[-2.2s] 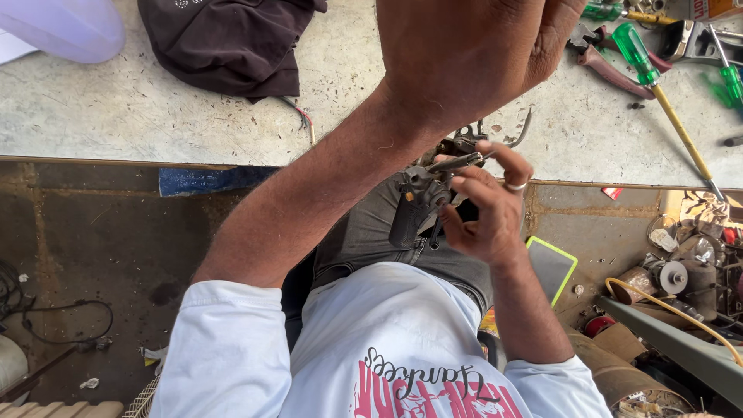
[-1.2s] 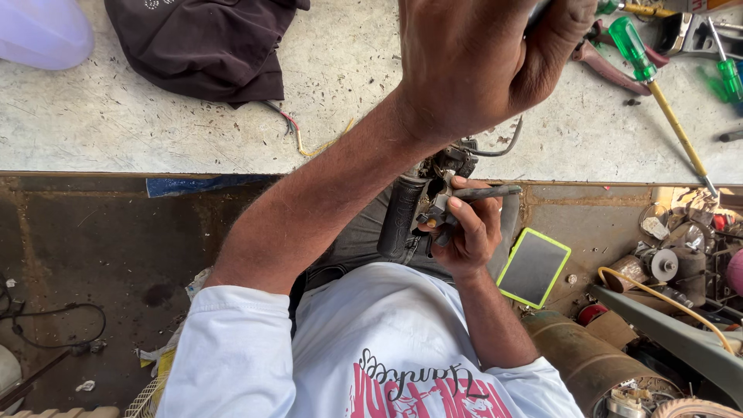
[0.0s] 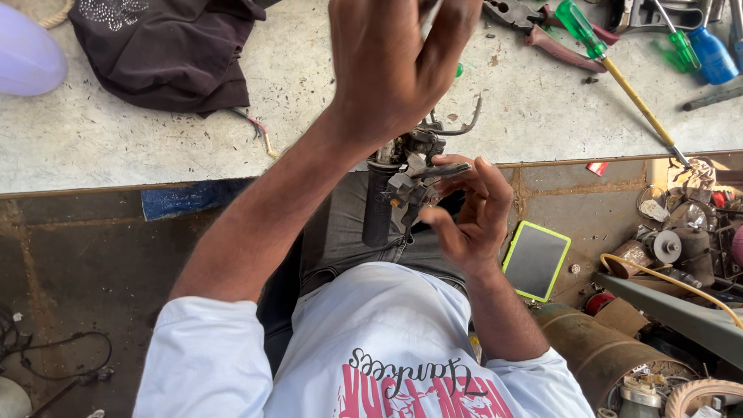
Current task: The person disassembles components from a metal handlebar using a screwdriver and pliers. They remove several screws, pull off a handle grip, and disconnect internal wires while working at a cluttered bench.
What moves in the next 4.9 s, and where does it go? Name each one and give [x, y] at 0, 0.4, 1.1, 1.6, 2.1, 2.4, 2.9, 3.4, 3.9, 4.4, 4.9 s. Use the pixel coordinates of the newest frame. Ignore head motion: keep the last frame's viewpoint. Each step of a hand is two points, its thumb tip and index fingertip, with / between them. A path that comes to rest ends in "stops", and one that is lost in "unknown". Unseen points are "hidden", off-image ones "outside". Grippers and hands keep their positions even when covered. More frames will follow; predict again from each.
chrome handlebar with black grips: [381, 174] [394, 78] [398, 75] [394, 75] [379, 71] [393, 54] [388, 55] [387, 63] [387, 62] [390, 63] [388, 53]
switch housing and brake lever assembly: [411, 180] [411, 180] [411, 180] [418, 178] [417, 171] [423, 171] [417, 165] [415, 171] [413, 173] [416, 172] [413, 162]
long yellow-shaft screwdriver with green handle: [618, 77] [618, 77] [618, 77] [618, 77] [618, 77] [632, 88] [581, 191] [541, 273] [537, 274] [545, 267] [581, 241]
left hand: [468, 11]/outside [439, 236]/[402, 155] [406, 189]/[399, 157] [432, 197]/[420, 152] [429, 189]/[430, 156] [412, 187]/[436, 159] [425, 180]/[434, 156] [454, 194]/[431, 164] [454, 192]/[429, 166] [446, 180]/[431, 162] [427, 170]/[431, 152]
right hand: [416, 216]/[479, 158] [436, 184]/[483, 150] [450, 198]/[470, 193] [503, 173]/[522, 164] [588, 49]/[614, 35] [601, 31]/[616, 48] [679, 270]/[665, 264] [636, 346]/[631, 321] [627, 332]/[627, 319] [628, 331]/[641, 308] [685, 311]/[660, 284]

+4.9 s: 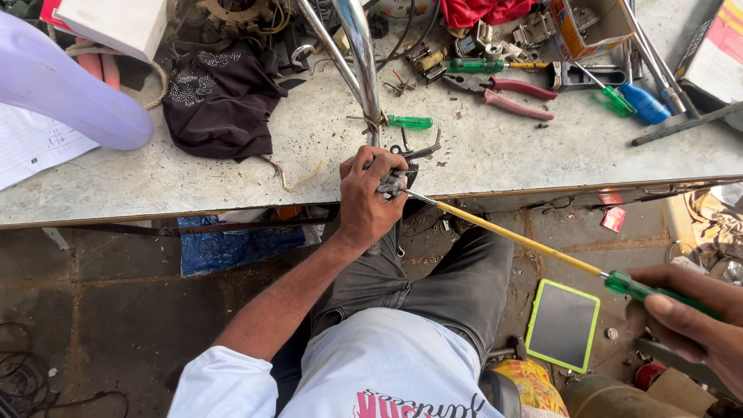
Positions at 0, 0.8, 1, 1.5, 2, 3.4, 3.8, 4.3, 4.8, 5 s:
chrome handlebar with black grips: [370, 104] [371, 112] [372, 114] [378, 112] [380, 116] [378, 118] [386, 109] stops
switch housing and brake lever assembly: [395, 179] [396, 180] [395, 181] [400, 181] [402, 185] [402, 181] [411, 175] [416, 180] [411, 178] [412, 174]
long yellow-shaft screwdriver with green handle: [555, 253] [540, 256] [543, 253] [541, 253] [527, 248] [561, 244] [578, 253] [482, 232] [431, 224] [477, 196]
left hand: [407, 187]/[405, 169] [411, 174]/[407, 167] [411, 176]/[407, 168] [409, 185]/[412, 170] [413, 190]/[413, 171] [414, 190]/[414, 167] [421, 202]/[409, 154] [426, 201]/[401, 152] stops
right hand: [651, 302]/[632, 285] [622, 317]/[598, 266] [635, 299]/[613, 269] [626, 302]/[605, 272] [635, 310]/[617, 275] [656, 295]/[648, 254] [660, 308]/[657, 282] [476, 311]/[473, 299] [443, 291]/[440, 287] [465, 275]/[460, 270]

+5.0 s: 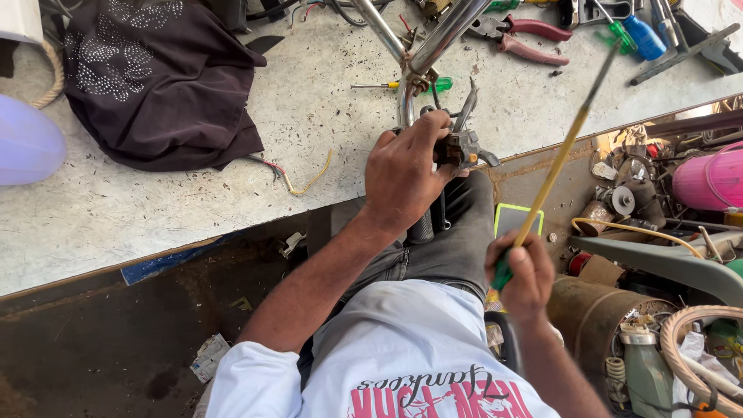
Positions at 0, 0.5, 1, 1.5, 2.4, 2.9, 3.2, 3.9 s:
switch housing and brake lever assembly: [460, 146] [467, 149] [469, 144] [456, 138] [470, 131] [467, 135] stops
long yellow-shaft screwdriver with green handle: [555, 172] [529, 81] [539, 90] [531, 79] [551, 71] [539, 80] [534, 81] [532, 81]
left hand: [467, 173]/[446, 125] [469, 177]/[466, 131] [464, 181]/[456, 112] [439, 187]/[423, 113] [442, 190]/[428, 116] stops
right hand: [516, 246]/[503, 238] [530, 144]/[542, 137] [470, 149]/[516, 139] [470, 136]/[509, 125] [480, 124]/[523, 107] [478, 138]/[510, 129] [478, 144]/[507, 131] [475, 152]/[502, 137]

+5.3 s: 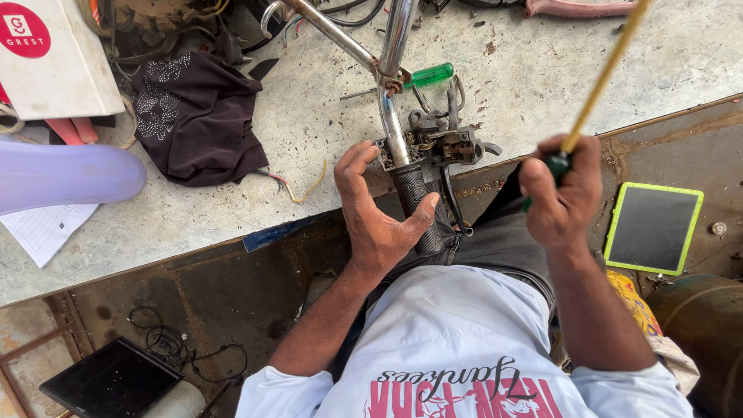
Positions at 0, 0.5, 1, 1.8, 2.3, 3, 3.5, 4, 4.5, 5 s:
chrome handlebar with black grips: [389, 70] [383, 69] [386, 69] [380, 79] [373, 80] [370, 83] [373, 69] [380, 63] [392, 71] [397, 45]
long yellow-shaft screwdriver with green handle: [594, 93] [513, 220] [474, 211] [461, 211] [453, 209] [448, 223] [462, 217] [586, 188] [665, 180] outside
left hand: [437, 197]/[376, 150] [450, 226]/[386, 173] [440, 250]/[406, 203] [432, 232]/[419, 206] [427, 236]/[419, 204] [422, 235]/[417, 203] [430, 235]/[424, 202] [438, 227]/[429, 204] [448, 227]/[436, 202] [466, 198]/[449, 182]
right hand: [530, 163]/[547, 154] [551, 285]/[575, 248] [509, 283]/[513, 250] [501, 287]/[511, 256] [494, 280]/[500, 245] [496, 292]/[500, 260] [500, 279]/[503, 252] [550, 286]/[545, 253] [610, 199]/[648, 161] [596, 19]/outside

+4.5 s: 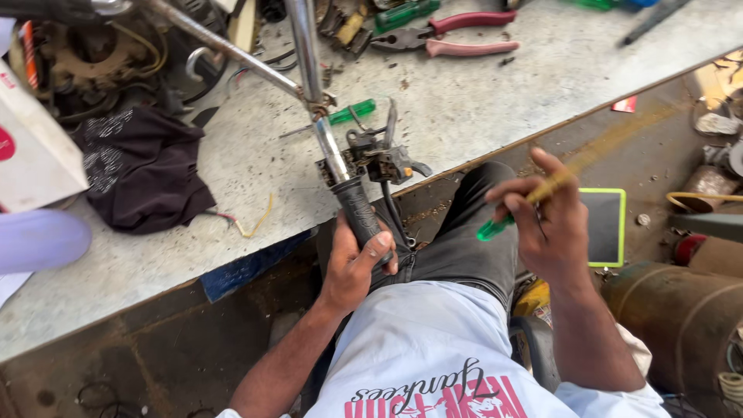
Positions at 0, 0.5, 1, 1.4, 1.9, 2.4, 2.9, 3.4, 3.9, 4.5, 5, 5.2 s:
chrome handlebar with black grips: [315, 102] [319, 81] [326, 82] [325, 45] outside [261, 6] [231, 18] outside outside outside outside outside
long yellow-shaft screwdriver with green handle: [563, 174] outside stops
pliers with red and pink handles: [441, 37] [441, 37] [433, 29] [513, 104] [500, 190] [494, 186] [362, 202] [376, 205] [334, 225] [363, 90] [358, 54] outside
left hand: [384, 234]/[374, 214] [399, 207]/[386, 195] [383, 181]/[342, 172] [353, 9]/outside outside outside outside outside outside outside outside outside
right hand: [516, 193]/[536, 158] [484, 50]/outside [470, 57]/[470, 3] [527, 130]/[541, 90] [510, 209]/[490, 176] [470, 232]/[480, 188] [411, 229]/[411, 187] [434, 179]/[444, 152] [406, 147]/[425, 136] [470, 111]/[481, 100] [479, 39]/[491, 17] outside

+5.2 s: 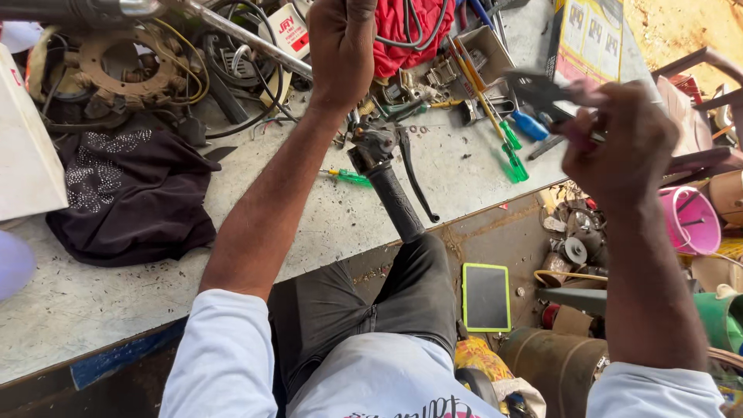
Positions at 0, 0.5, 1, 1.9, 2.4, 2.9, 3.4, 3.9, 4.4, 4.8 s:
chrome handlebar with black grips: [348, 72] [341, 68] [344, 70] [331, 80] [333, 79] [330, 73] [330, 83] [335, 93] [332, 159] [322, 168]
pliers with red and pink handles: [563, 102] [501, 138] [563, 94] [453, 125] [551, 156] [432, 125] [519, 155] [468, 187] [464, 153] [473, 159]
left hand: outside/[362, 42] outside/[360, 41] outside/[361, 39] outside/[359, 36] [348, 0]/[362, 42] outside/[361, 24] [342, 10]/[360, 39] [331, 11]/[341, 47] [333, 91]/[336, 103] [331, 128]/[306, 105]
right hand: [579, 111]/[590, 108] [511, 157]/[522, 144] [542, 106]/[567, 105] [477, 131]/[484, 121] [520, 146]/[538, 140] [469, 132]/[473, 119] [507, 177]/[527, 165] [462, 208]/[488, 188] [452, 178]/[482, 160] [416, 193]/[429, 174]

